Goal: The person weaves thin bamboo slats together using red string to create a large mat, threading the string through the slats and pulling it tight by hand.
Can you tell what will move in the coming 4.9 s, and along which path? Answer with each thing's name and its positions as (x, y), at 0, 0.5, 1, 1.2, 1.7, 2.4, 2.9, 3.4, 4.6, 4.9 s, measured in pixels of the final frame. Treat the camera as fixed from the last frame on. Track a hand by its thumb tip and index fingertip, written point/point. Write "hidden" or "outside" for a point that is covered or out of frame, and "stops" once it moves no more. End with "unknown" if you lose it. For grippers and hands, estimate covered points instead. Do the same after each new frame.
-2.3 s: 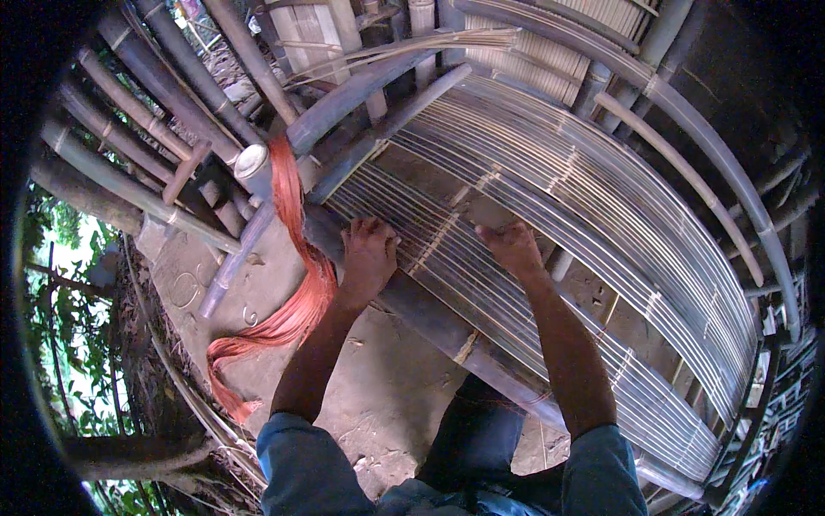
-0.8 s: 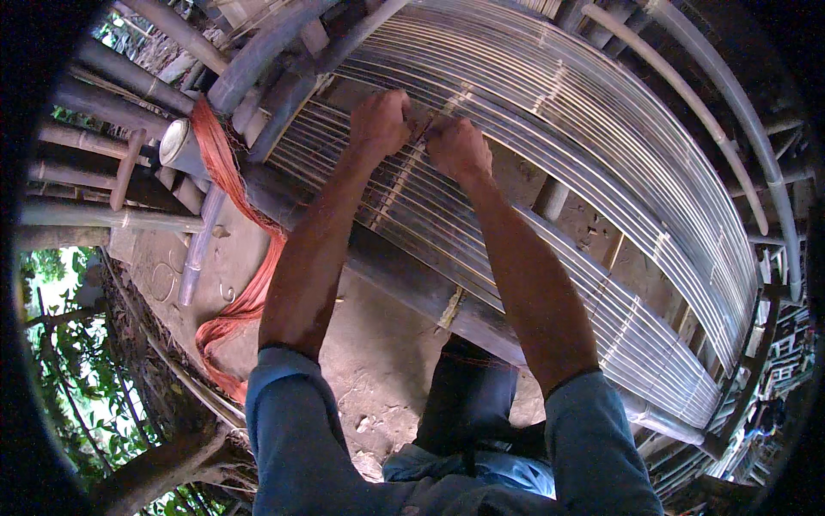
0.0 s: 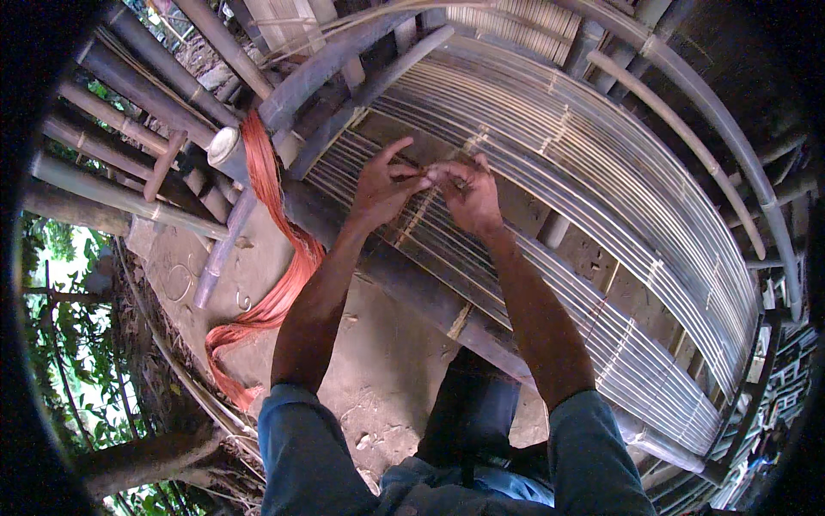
thin red string: (424, 174) (407, 179) (440, 160) (464, 149) (453, 173) (404, 195) (281, 274) (370, 190) (342, 187) (331, 185)
left hand: (420, 188)/(401, 142) (367, 175)/(369, 164) (394, 164)/(378, 137) (389, 178)/(384, 152) (434, 167)/(424, 159) (397, 193)/(402, 186) (166, 336)/(177, 346) (350, 167)/(334, 146) (308, 172)/(322, 187) (296, 186)/(303, 191)
right hand: (424, 176)/(424, 170) (433, 170)/(435, 163) (487, 141)/(483, 124) (609, 99)/(598, 64) (773, 213)/(768, 177) (641, 199)/(630, 173) (476, 208)/(479, 190) (469, 198)/(484, 200) (461, 205)/(479, 202) (465, 201)/(476, 212)

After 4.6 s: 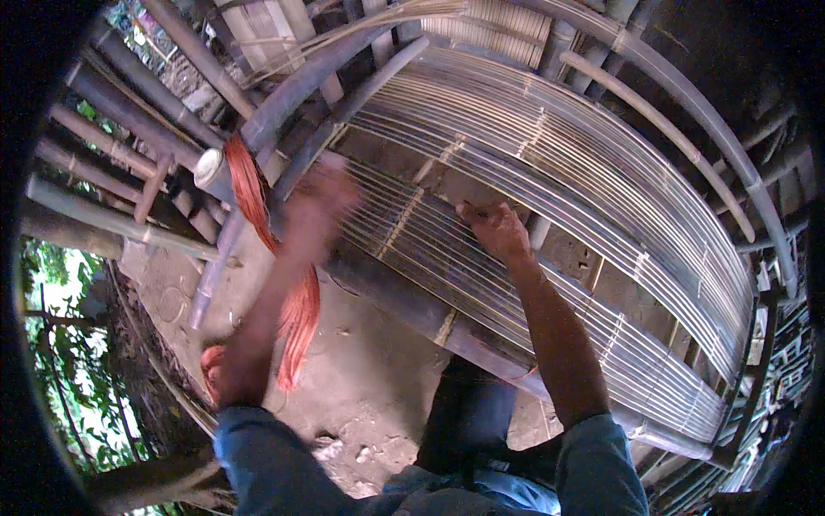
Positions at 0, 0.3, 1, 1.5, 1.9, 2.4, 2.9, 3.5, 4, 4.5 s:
thin red string: (348, 196) (337, 195) hidden hidden hidden hidden hidden (312, 204) (316, 198) hidden
left hand: (315, 182)/(329, 196) (303, 196)/(311, 201) (326, 195)/(324, 189) (367, 191)/(360, 188) (380, 188)/(371, 186) (369, 185)/(361, 182) (327, 190)/(323, 185) (314, 202)/(319, 212) (312, 199)/(317, 213) (419, 184)/(412, 189)
right hand: (463, 212)/(480, 209) (466, 208)/(478, 218) (463, 207)/(468, 220) (504, 235)/(524, 207) (493, 239)/(511, 208) (494, 236)/(501, 247) (502, 244)/(507, 256) (508, 249)/(511, 249) (511, 246)/(517, 241) (492, 258)/(495, 261)

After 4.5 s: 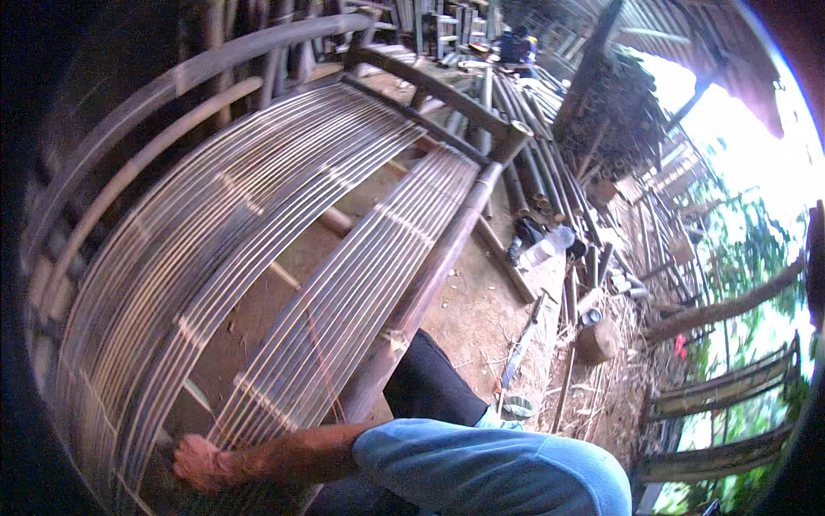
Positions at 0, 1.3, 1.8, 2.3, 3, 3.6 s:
long thin bamboo slat: (220, 331) (220, 331) (220, 331) (220, 331) (220, 331) (207, 347)
left hand: (161, 514)/(166, 515) (164, 471)/(164, 472) (162, 450)/(169, 458) (167, 440)/(169, 445) (163, 433)/(160, 437) (159, 443)/(135, 442)
right hand: (211, 462)/(214, 459) (198, 477)/(203, 474) (196, 461)/(192, 446) (197, 445)/(192, 429) (197, 420)/(189, 405) (224, 326)/(213, 314)

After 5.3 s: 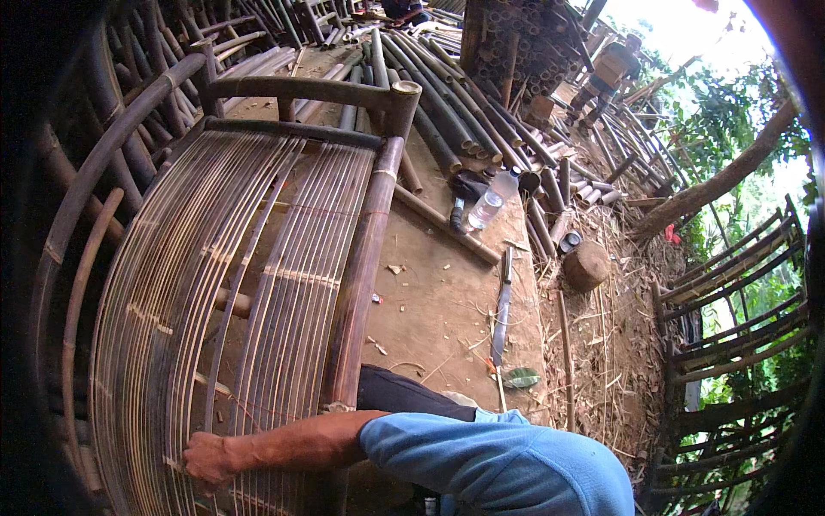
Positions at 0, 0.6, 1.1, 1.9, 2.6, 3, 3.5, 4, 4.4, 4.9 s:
long thin bamboo slat: (217, 368) (222, 410) (212, 443) (218, 426) (239, 438) (217, 427) (217, 430) (239, 475) (224, 462) (221, 453)
left hand: outside outside (201, 468)/(210, 472) (214, 474)/(209, 468) (205, 488)/(199, 485) (209, 485)/(205, 481) (207, 481)/(205, 480) (202, 467)/(207, 466) (207, 459)/(209, 464) (203, 458)/(213, 466)
right hand: (212, 479)/(213, 469) (220, 485)/(225, 460) (229, 459)/(219, 447) (242, 472)/(238, 459) (235, 491)/(231, 477) (229, 486)/(227, 468) (228, 487)/(230, 466) (233, 463)/(220, 451) (220, 450)/(214, 442) (223, 444)/(210, 439)

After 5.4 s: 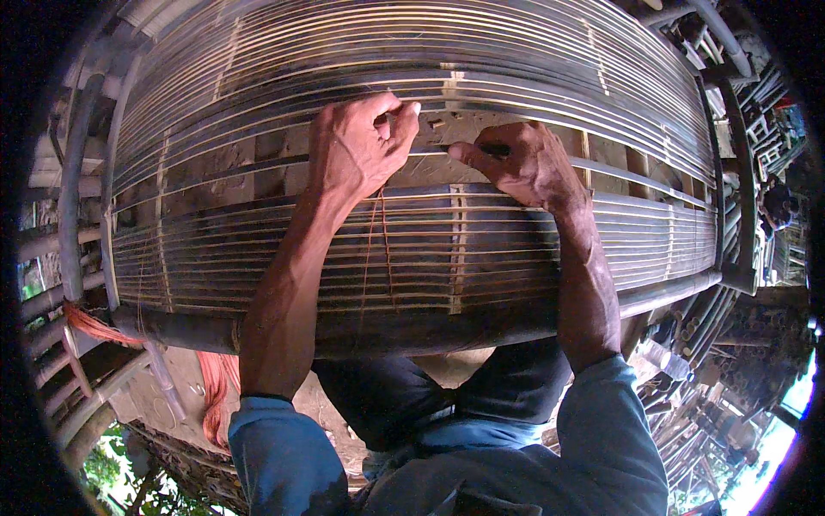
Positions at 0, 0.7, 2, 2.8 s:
long thin bamboo slat: (436, 151) (523, 146) (517, 121) (441, 126)
left hand: (415, 109)/(399, 118) (394, 114)/(364, 133) (382, 122)/(355, 118) (440, 136)/(418, 121)
right hand: (456, 152)/(484, 159) (429, 162)/(457, 151) (395, 137)/(421, 129) (464, 134)/(482, 131)

